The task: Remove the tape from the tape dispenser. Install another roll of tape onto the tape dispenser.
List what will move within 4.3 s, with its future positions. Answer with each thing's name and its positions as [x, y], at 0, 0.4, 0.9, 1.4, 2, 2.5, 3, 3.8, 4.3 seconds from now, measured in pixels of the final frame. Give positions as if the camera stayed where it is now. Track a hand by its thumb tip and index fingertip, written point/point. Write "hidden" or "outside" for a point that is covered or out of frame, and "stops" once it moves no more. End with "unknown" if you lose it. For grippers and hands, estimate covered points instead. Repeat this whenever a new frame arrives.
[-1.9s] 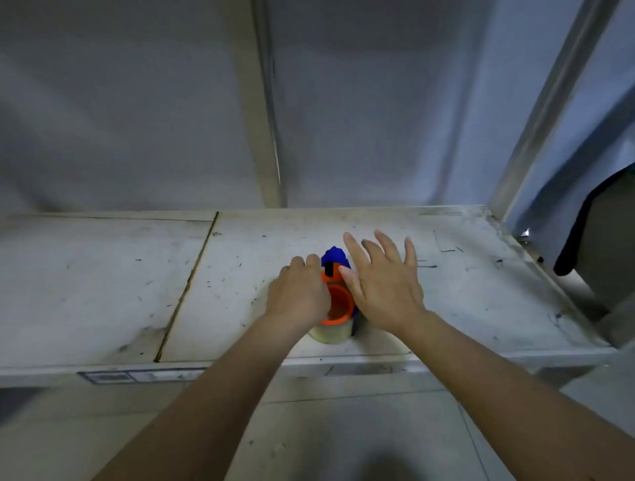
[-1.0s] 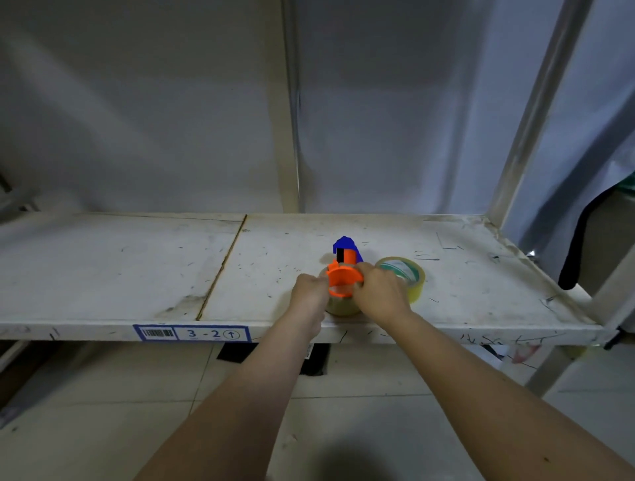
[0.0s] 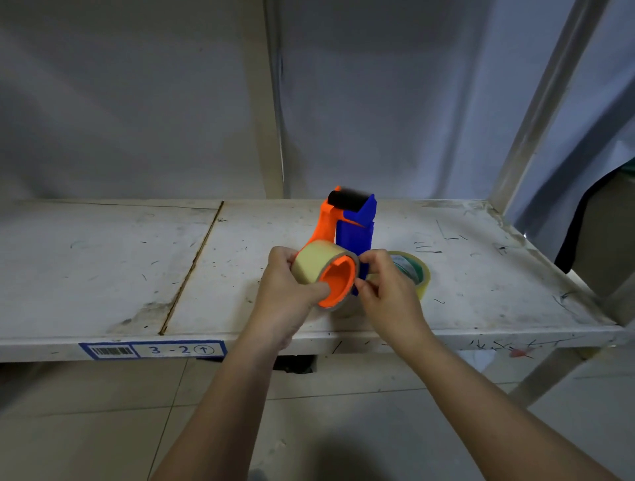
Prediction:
orange and blue tape dispenser: [343, 241] [343, 247] [349, 242] [344, 255] [348, 253] [302, 263] [319, 260] [318, 259] [318, 254]
pale tape roll with patterned core: [321, 270] [323, 278] [333, 277] [325, 291] [333, 289] [393, 242] [454, 265] [458, 276] [458, 276]
yellow tape roll with green-printed core: [408, 273] [408, 273] [408, 273] [408, 273] [408, 273] [408, 273] [408, 273] [394, 274] [352, 251]
left hand: [333, 287]/[308, 256] [336, 282]/[314, 263] [321, 252]/[333, 263] [304, 268]/[313, 272] [305, 262]/[323, 274] [257, 263]/[271, 269] [277, 258]/[295, 266] [282, 251]/[296, 258] [286, 251]/[305, 258]
right hand: [356, 279]/[356, 261] [361, 269]/[366, 251] [316, 304]/[350, 234] [323, 329]/[325, 256] [309, 294]/[341, 252] [374, 272]/[392, 194] [430, 261]/[474, 246] [385, 289]/[381, 244] [360, 251]/[372, 221]

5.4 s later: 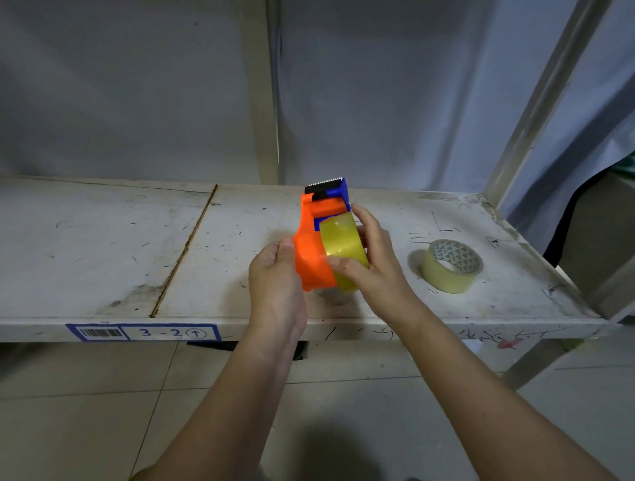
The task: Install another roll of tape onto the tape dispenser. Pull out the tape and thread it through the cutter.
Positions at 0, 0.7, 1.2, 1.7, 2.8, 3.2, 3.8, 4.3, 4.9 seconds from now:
orange and blue tape dispenser: [319, 233] [335, 225] [347, 268] [326, 298] [326, 283] [333, 281] [333, 290] stops
yellow tape roll with green-printed core: [343, 250] [330, 264] [347, 411] [328, 374] [326, 261] [329, 262] [326, 248] [328, 252] [331, 257]
left hand: [285, 235]/[307, 241] [293, 222]/[343, 236] [303, 263]/[328, 286] [298, 250]/[294, 293] [328, 279]/[315, 235] [332, 283]/[320, 241] [364, 306]/[345, 269] [360, 301]/[347, 270] [355, 299]/[346, 271]
right hand: [345, 258]/[356, 211] [303, 269]/[341, 220] [326, 291]/[345, 262] [325, 265]/[331, 277] [357, 253]/[354, 260] [374, 258]/[377, 269] [356, 271]/[367, 281] [362, 276]/[373, 283] [412, 284]/[414, 280]

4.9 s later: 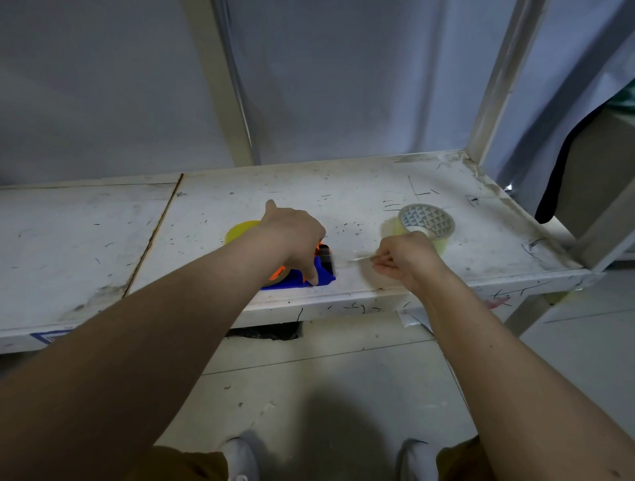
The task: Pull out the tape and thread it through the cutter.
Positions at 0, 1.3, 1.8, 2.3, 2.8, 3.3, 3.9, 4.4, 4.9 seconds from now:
orange and blue tape dispenser: [296, 273] [295, 276] [294, 276] [284, 261] [291, 234] [294, 227] [297, 229] [290, 227] [291, 224]
yellow tape roll with green-printed core: [248, 241] [245, 238] [245, 239] [253, 269] [267, 254] [284, 254] [287, 255] [282, 254] [283, 252]
left hand: [320, 278]/[311, 249] [318, 278]/[308, 251] [326, 283]/[314, 254] [322, 263]/[312, 229] [315, 228]/[308, 200] [300, 202]/[300, 183] [312, 213]/[311, 188] [295, 207]/[296, 184] [294, 199]/[293, 180]
right hand: [381, 255]/[381, 251] [369, 256]/[370, 253] [348, 254]/[356, 255] [354, 239]/[357, 239] [347, 225]/[349, 221] [332, 220]/[328, 218] [330, 223]/[327, 224] [318, 241]/[310, 211] [300, 253]/[318, 209]

